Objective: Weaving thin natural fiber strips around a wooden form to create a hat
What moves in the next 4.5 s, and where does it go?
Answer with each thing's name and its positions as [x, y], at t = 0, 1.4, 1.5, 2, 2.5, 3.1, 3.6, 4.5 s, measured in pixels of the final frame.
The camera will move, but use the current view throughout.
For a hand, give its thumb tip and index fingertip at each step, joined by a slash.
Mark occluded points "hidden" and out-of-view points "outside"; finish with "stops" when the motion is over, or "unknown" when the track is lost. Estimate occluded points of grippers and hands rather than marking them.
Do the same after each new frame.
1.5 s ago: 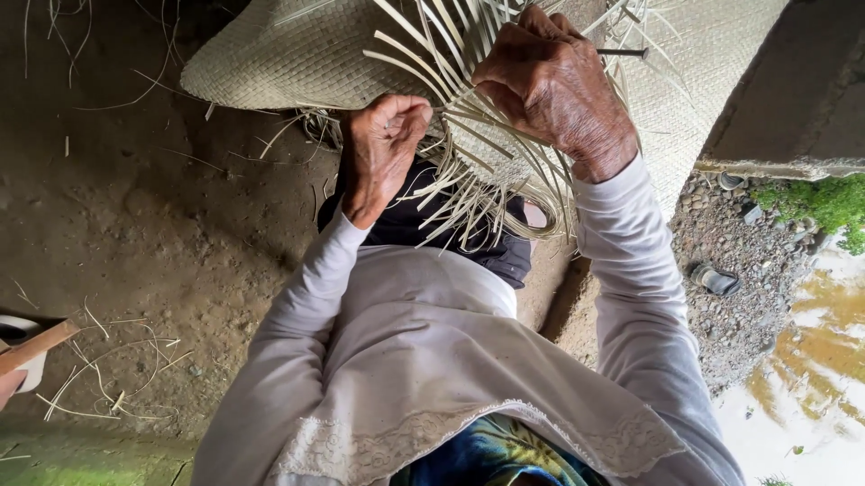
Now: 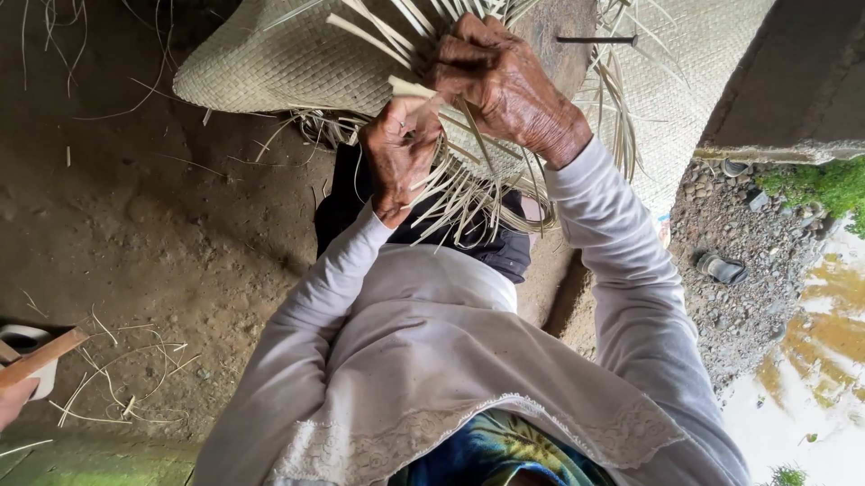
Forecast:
partly woven straw hat with loose fiber strips: [480, 135] [480, 133] [479, 133] [476, 132] [481, 129] [482, 130] [482, 128] [475, 90]
left hand: [446, 125]/[437, 103] [433, 96]/[433, 101] [436, 94]/[436, 97] [443, 96]/[444, 86] [441, 97]/[439, 89] [450, 90]/[445, 82] [415, 93]/[421, 91] [450, 77]/[442, 72]
right hand: [444, 84]/[445, 89] [442, 93]/[442, 88] [444, 98]/[434, 88] [443, 67]/[449, 56] [442, 73]/[453, 74] [445, 70]/[455, 56] [446, 55]/[450, 59] [470, 101]/[485, 102]

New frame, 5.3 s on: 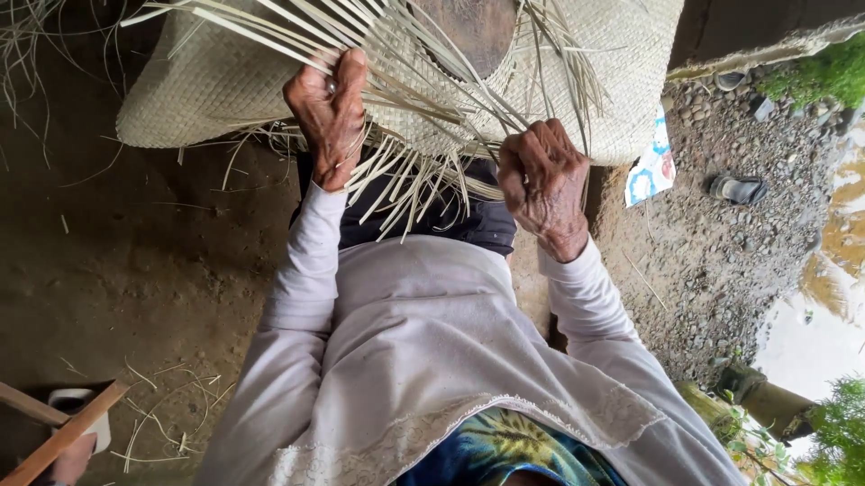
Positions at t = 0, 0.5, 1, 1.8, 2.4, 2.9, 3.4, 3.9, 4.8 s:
partly woven straw hat with loose fiber strips: [426, 101] [423, 98] [426, 89] [414, 63] [413, 71] [418, 52] [415, 65] [415, 71] [406, 69]
left hand: [358, 56]/[361, 59] [350, 47]/[340, 43] [347, 64]/[357, 40] outside/[351, 39] [390, 4]/[376, 23] [402, 64]/[366, 17] [364, 88]/[350, 84] [346, 80]/[348, 90] [339, 84]/[338, 84]
right hand: [497, 168]/[508, 171] [579, 240]/[571, 237] [502, 36]/outside [433, 75]/outside [398, 2]/outside [327, 158]/[333, 151] [324, 191]/[302, 180] outside outside/[428, 6]

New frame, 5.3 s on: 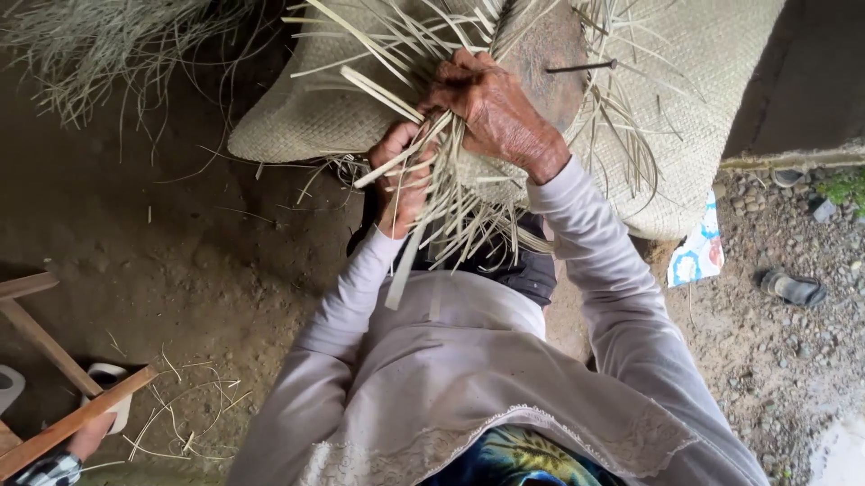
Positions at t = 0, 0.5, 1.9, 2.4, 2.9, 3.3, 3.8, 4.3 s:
left hand: [434, 153]/[432, 140] [438, 136]/[414, 143] [438, 125]/[435, 125] [432, 138]/[428, 111] [438, 115]/[435, 102] [436, 119]/[429, 129] [440, 116]/[439, 106] [447, 115]/[438, 110]
right hand: [432, 125]/[431, 104] [447, 141]/[435, 126] [443, 120]/[441, 116] [444, 103]/[437, 103] [426, 86]/[440, 81] [449, 126]/[439, 116] [454, 111]/[455, 115] [437, 89]/[433, 65]

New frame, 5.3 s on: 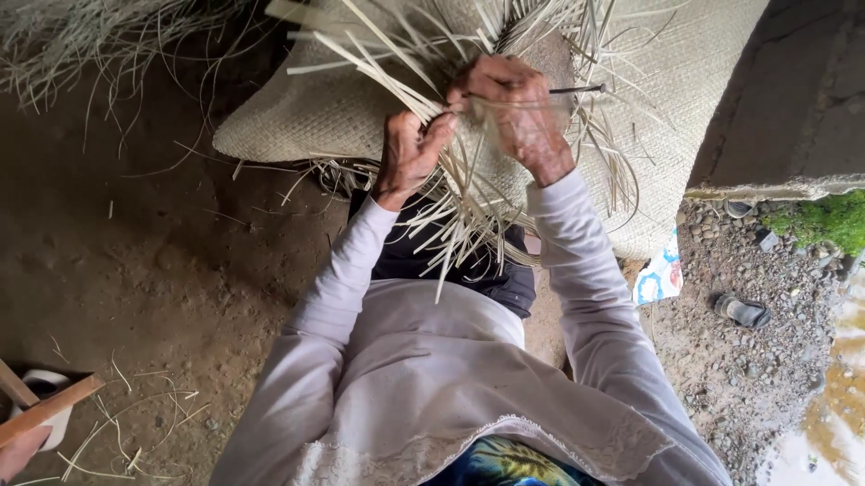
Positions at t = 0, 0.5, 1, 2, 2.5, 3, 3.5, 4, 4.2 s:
left hand: [450, 122]/[429, 142] [400, 119]/[455, 94] [396, 107]/[454, 114] [427, 108]/[423, 92] [402, 101]/[446, 101] [451, 106]/[447, 99] [402, 105]/[443, 102] [448, 116]/[447, 95] [448, 111]/[449, 98]
right hand: [456, 94]/[459, 93] [466, 110]/[467, 100] [454, 86]/[481, 90] [455, 111]/[459, 113] [458, 112]/[464, 112] [446, 90]/[468, 85] [458, 110]/[471, 100] [461, 77]/[478, 80] [458, 80]/[472, 77]

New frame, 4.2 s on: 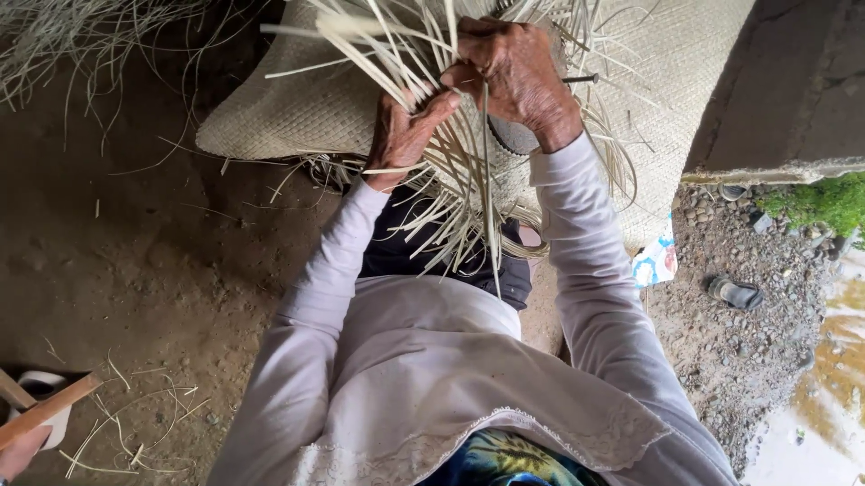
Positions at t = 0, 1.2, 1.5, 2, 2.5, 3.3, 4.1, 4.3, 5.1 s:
left hand: [443, 103]/[443, 90] [448, 108]/[442, 91] [439, 87]/[429, 88] [446, 92]/[451, 95] [465, 88]/[440, 95] [425, 104]/[428, 98] [421, 109]/[461, 113] [427, 110]/[448, 118] [428, 109]/[436, 114]
right hand: [451, 73]/[465, 70] [461, 62]/[474, 70] [456, 72]/[453, 61] [461, 70]/[467, 62] [475, 79]/[477, 85] [468, 102]/[471, 95] [477, 73]/[474, 75] [475, 75]/[474, 77] [469, 80]/[467, 86]

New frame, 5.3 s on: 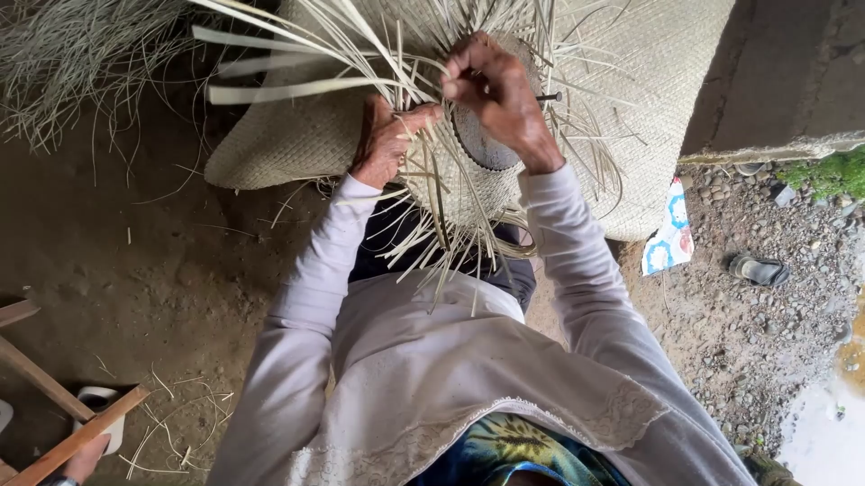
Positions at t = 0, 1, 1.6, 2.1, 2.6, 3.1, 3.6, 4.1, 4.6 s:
partly woven straw hat with loose fiber strips: [443, 142] [437, 138] [440, 140] [445, 137] [429, 132] [446, 125] [447, 138] [437, 131] [442, 141]
left hand: [413, 115]/[424, 123] [433, 105]/[400, 131] [433, 112]/[402, 131] [435, 114]/[434, 106] [418, 109]/[410, 75] [432, 110]/[455, 109] [418, 113]/[411, 104] [382, 146]/[354, 143] [398, 163]/[388, 152]
right hand: [444, 86]/[450, 88] [460, 89]/[454, 93] [436, 55]/[456, 62] unknown

